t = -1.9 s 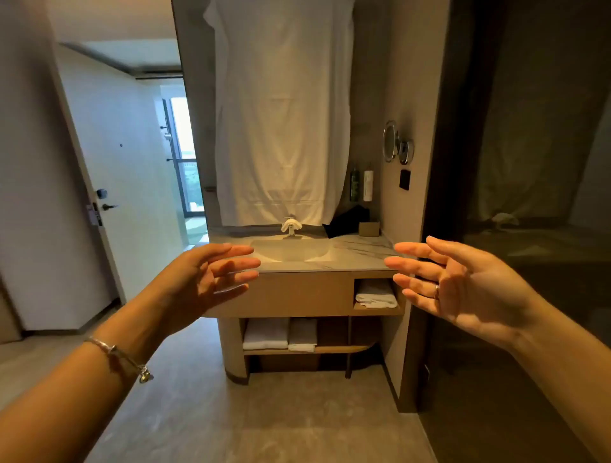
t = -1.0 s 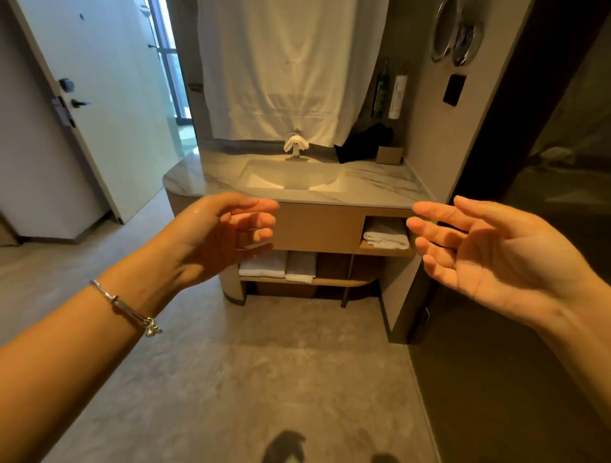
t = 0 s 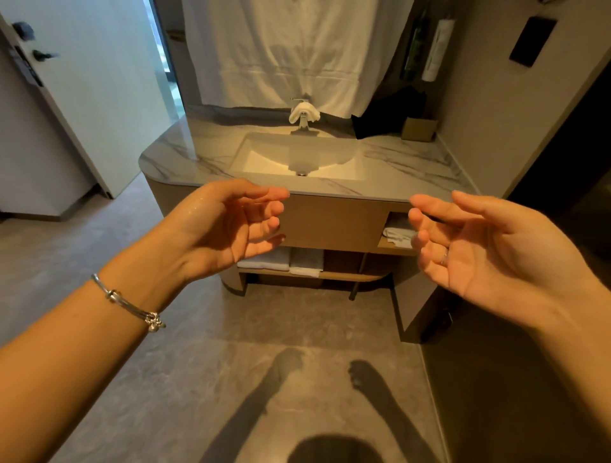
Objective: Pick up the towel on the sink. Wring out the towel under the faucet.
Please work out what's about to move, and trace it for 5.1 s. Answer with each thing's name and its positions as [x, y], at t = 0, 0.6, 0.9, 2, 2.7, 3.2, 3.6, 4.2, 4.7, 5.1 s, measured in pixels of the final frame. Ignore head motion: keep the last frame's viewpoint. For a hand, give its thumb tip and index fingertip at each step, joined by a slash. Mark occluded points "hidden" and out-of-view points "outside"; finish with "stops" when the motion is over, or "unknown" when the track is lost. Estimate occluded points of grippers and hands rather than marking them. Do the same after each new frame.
small white washcloth: [305, 112] [305, 112] [305, 112] [305, 112] [305, 112] [305, 112] [303, 113] [311, 101] [313, 91] [322, 96]
left hand: [272, 196]/[294, 198] [271, 121]/[286, 123] [282, 106]/[294, 108] [286, 70]/[291, 75] [289, 65]/[292, 67] [285, 114]/[288, 112] [291, 111]/[293, 113] [297, 94]/[300, 99] [301, 85]/[302, 88] [308, 78]/[314, 75]
right hand: [453, 194]/[411, 192] [393, 110]/[370, 114] [383, 95]/[366, 100] [344, 58]/[343, 59] [341, 57]/[342, 57] [323, 97]/[323, 98] [311, 108]/[307, 115] [324, 101]/[319, 97] [328, 97]/[325, 89] [336, 90]/[321, 100]

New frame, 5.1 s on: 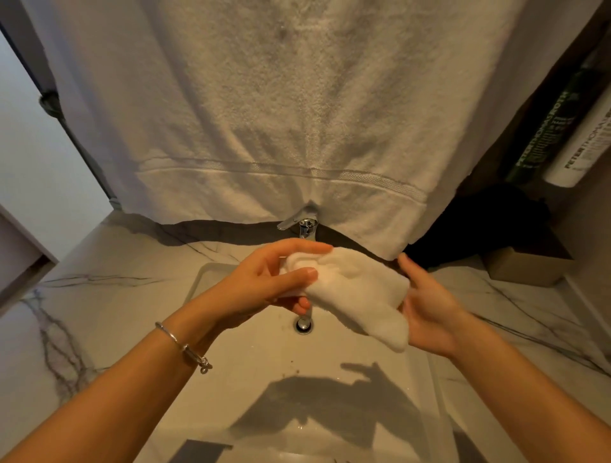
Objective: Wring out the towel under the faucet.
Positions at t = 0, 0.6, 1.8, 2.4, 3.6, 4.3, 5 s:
small white washcloth: [353, 289] [346, 309] [331, 281] [338, 289] [339, 302] [348, 294] [332, 316]
left hand: [315, 272]/[332, 249] [314, 328]/[329, 265] [311, 292]/[320, 268] [318, 309]/[328, 296] [321, 313]/[326, 300] [321, 282]/[323, 261] [323, 337]/[327, 332]
right hand: [386, 258]/[347, 272] [346, 328]/[324, 325] [343, 300]/[342, 290] [346, 300]/[343, 281] [348, 313]/[343, 287] [333, 282]/[328, 308] [340, 319]/[336, 295]

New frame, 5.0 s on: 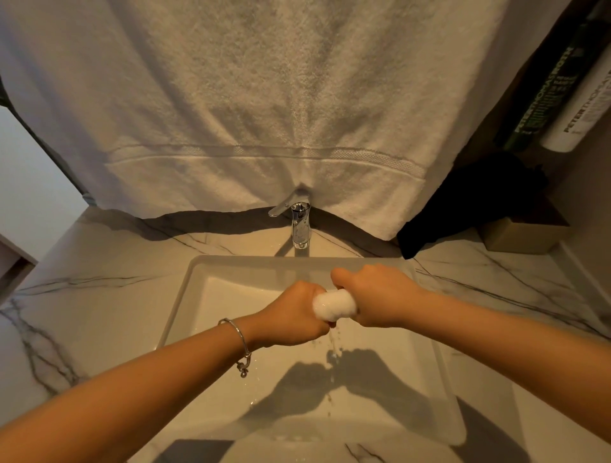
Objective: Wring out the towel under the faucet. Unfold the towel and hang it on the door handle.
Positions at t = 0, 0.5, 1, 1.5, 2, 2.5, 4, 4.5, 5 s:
small white washcloth: [334, 305] [332, 294] [335, 291] [338, 305] [343, 281] [339, 260] [328, 292] [312, 277] [323, 295]
left hand: [327, 327]/[330, 322] [330, 329]/[333, 319] [331, 324]/[332, 317] [327, 328]/[329, 300] [319, 282]/[321, 251] [341, 270]/[330, 238] [310, 239]/[325, 239] [331, 237]/[316, 239] [287, 255]/[295, 260]
right hand: [342, 306]/[336, 282] [343, 290]/[333, 266] [343, 289]/[337, 264] [358, 326]/[353, 294] [356, 303]/[354, 299] [361, 256]/[364, 283] [363, 246]/[359, 292] [325, 262]/[347, 267] [353, 255]/[345, 270]

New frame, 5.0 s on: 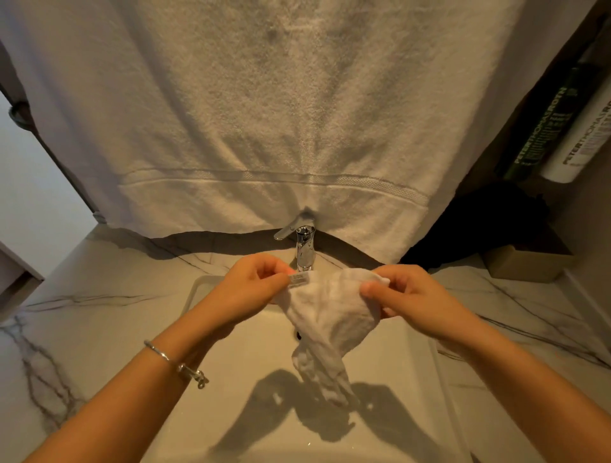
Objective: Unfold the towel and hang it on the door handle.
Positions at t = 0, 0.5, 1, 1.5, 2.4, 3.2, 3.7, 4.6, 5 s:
small white washcloth: [327, 322] [335, 249] [345, 188] [342, 330] [345, 277] [404, 288] outside hidden hidden
left hand: [292, 280]/[300, 285] [225, 223]/[239, 224] [257, 195]/[252, 201] [254, 204]/[253, 207] [266, 297]/[266, 299] [300, 240]/[300, 242] [587, 448]/[550, 401] unknown
right hand: [358, 282]/[350, 297] [442, 231]/[428, 238] [453, 202]/[436, 212] [452, 199]/[436, 202] [424, 281]/[430, 294] [580, 259]/[556, 272] unknown

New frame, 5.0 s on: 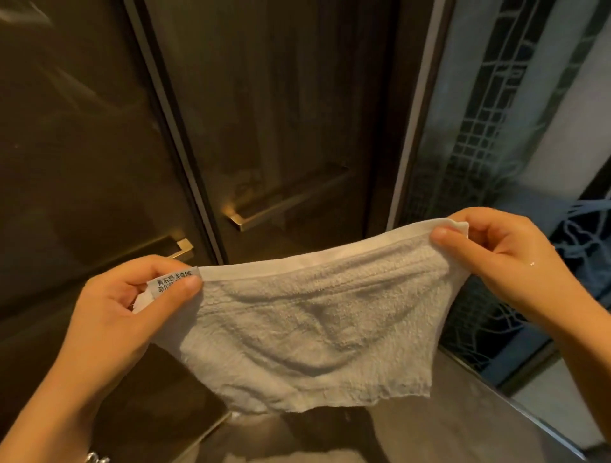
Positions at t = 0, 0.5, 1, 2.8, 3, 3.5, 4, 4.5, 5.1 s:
small white washcloth: [315, 334] [367, 211] [325, 181] [311, 203] [310, 206] [307, 214] [307, 221] stops
left hand: [187, 287]/[199, 274] [296, 190]/[301, 185] [275, 169]/[269, 171] [279, 216]/[269, 208] unknown
right hand: [432, 227]/[426, 240] [432, 156]/[424, 166] [366, 149]/[362, 151] [340, 176]/[331, 191] unknown

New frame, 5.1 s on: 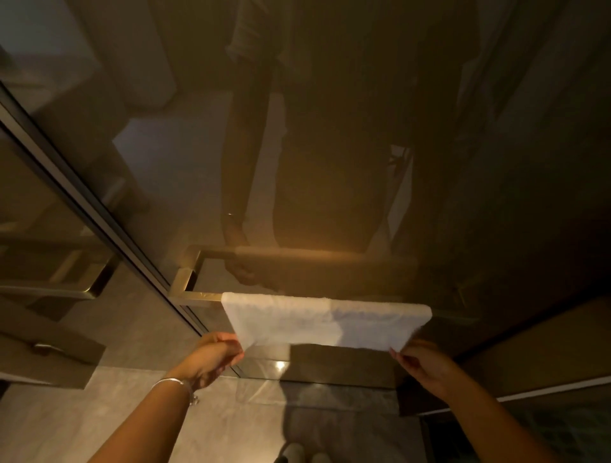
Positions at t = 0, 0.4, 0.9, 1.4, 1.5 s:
right hand: [392, 347]/[388, 338] [392, 353]/[390, 348] [387, 357]/[384, 345] [391, 353]/[390, 348] [391, 356]/[389, 350]

